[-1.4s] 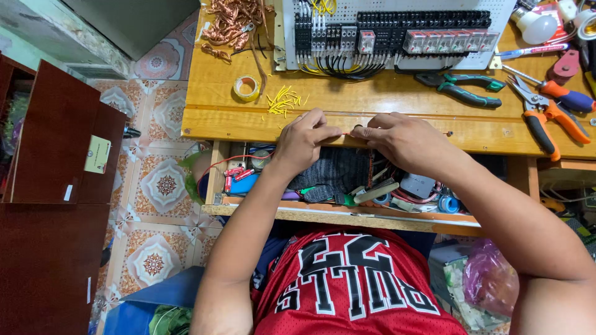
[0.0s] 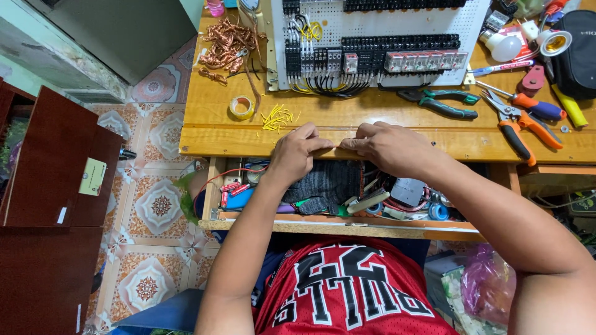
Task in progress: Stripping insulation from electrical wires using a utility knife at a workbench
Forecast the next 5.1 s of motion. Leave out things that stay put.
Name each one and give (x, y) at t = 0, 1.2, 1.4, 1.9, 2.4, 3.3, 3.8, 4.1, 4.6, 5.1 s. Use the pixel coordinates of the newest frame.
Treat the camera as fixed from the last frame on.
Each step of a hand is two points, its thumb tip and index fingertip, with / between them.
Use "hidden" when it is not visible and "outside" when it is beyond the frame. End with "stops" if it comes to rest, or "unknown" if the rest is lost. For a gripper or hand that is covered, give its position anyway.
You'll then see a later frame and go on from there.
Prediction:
red electrical wire: (242, 169) (242, 169) (242, 170) (248, 170) (247, 170) (248, 170) (250, 170) (250, 168) (252, 168) (255, 168)
left hand: (310, 146)/(331, 149) (313, 145)/(331, 148) (326, 149)/(331, 146) (333, 144)/(331, 145) (334, 142)/(330, 144) (333, 141)/(331, 144) (333, 141)/(330, 144) (332, 142)/(330, 144) (336, 148)/(333, 144) (334, 142)/(332, 142)

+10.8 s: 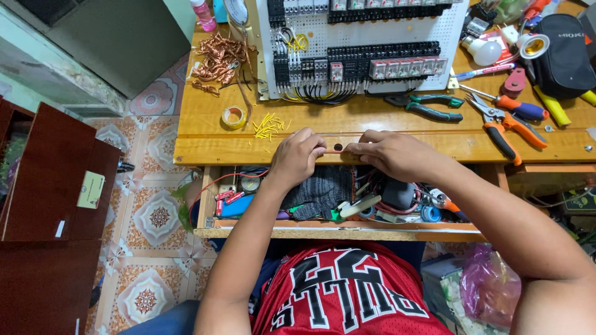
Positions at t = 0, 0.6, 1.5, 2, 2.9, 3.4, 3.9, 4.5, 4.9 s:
red electrical wire: (248, 175) (342, 175) (342, 186) (346, 182) (357, 187) stops
silver utility knife: hidden (356, 133) (368, 147) stops
left hand: (325, 149)/(322, 148) (333, 178)/(341, 174) (330, 189)/(340, 177) (336, 185)/(342, 176) (349, 195)/(350, 193) (350, 194)/(351, 192) (348, 198)/(347, 192) (350, 193)/(351, 192) (353, 196)/(352, 193)
right hand: (364, 159)/(349, 150) (353, 145)/(355, 130) (367, 176)/(372, 176) (366, 175)/(371, 162) (353, 194)/(351, 190) (355, 196)/(353, 192) (354, 179)/(355, 184) (352, 195)/(352, 192) (353, 194)/(352, 190)

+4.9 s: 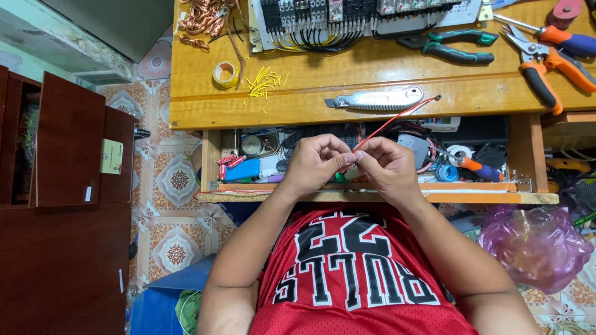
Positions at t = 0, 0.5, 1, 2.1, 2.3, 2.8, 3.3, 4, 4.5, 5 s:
red electrical wire: (358, 148) (360, 149) (361, 147) (362, 144) (362, 144) (365, 149) (361, 143) (358, 141) (355, 138) (346, 139)
left hand: (355, 156)/(354, 153) (356, 157)/(356, 158) (351, 157)/(354, 152) (357, 150)/(356, 152) (356, 148)/(356, 150) (359, 154)/(358, 158) (355, 153)/(354, 155) (350, 152)/(348, 146) (350, 142)/(348, 142) (338, 143)/(338, 138)
right hand: (356, 154)/(356, 150) (356, 154)/(354, 152) (359, 153)/(359, 154) (360, 151)/(358, 144) (366, 153)/(362, 146) (365, 150)/(365, 151) (362, 151)/(358, 147) (355, 148)/(356, 145) (358, 144)/(359, 138) (355, 140)/(353, 136)

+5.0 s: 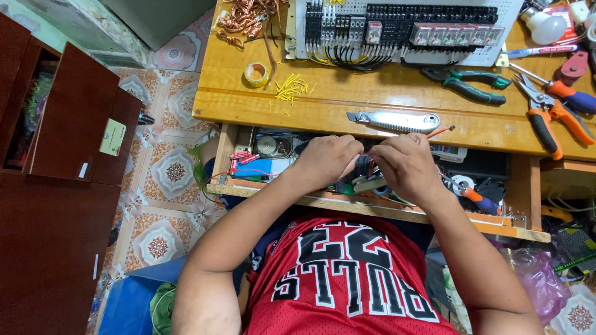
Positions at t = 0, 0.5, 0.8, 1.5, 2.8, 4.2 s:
red electrical wire: (364, 154) (377, 156) (394, 153) (399, 165) (388, 162) (381, 155)
left hand: (355, 157)/(355, 152) (370, 156)/(378, 160) (385, 154)/(392, 156) (393, 170)/(399, 170) (381, 169)/(382, 170) (376, 156)/(378, 159)
right hand: (374, 156)/(372, 152) (381, 153)/(379, 153) (402, 148)/(412, 137) (396, 169)/(397, 165) (385, 168)/(385, 162) (378, 162)/(378, 160)

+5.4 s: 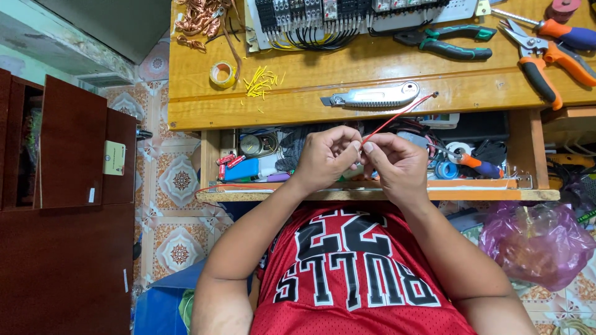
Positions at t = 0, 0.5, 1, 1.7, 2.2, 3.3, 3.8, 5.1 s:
red electrical wire: (364, 141) (371, 141) (365, 143) (369, 138) (365, 142) (365, 141) (351, 137) (233, 151)
left hand: (360, 145)/(366, 143) (361, 150)/(366, 148) (359, 147)/(358, 150) (362, 144)/(361, 146) (356, 145)/(361, 148) (357, 149)/(358, 147) (349, 141)/(347, 139) (328, 102)/(329, 103)
right hand: (367, 144)/(364, 140) (369, 147)/(366, 142) (366, 148)/(366, 144) (365, 145)/(367, 141) (364, 150)/(364, 145) (366, 146)/(363, 143) (364, 137)/(361, 131) (370, 90)/(364, 78)

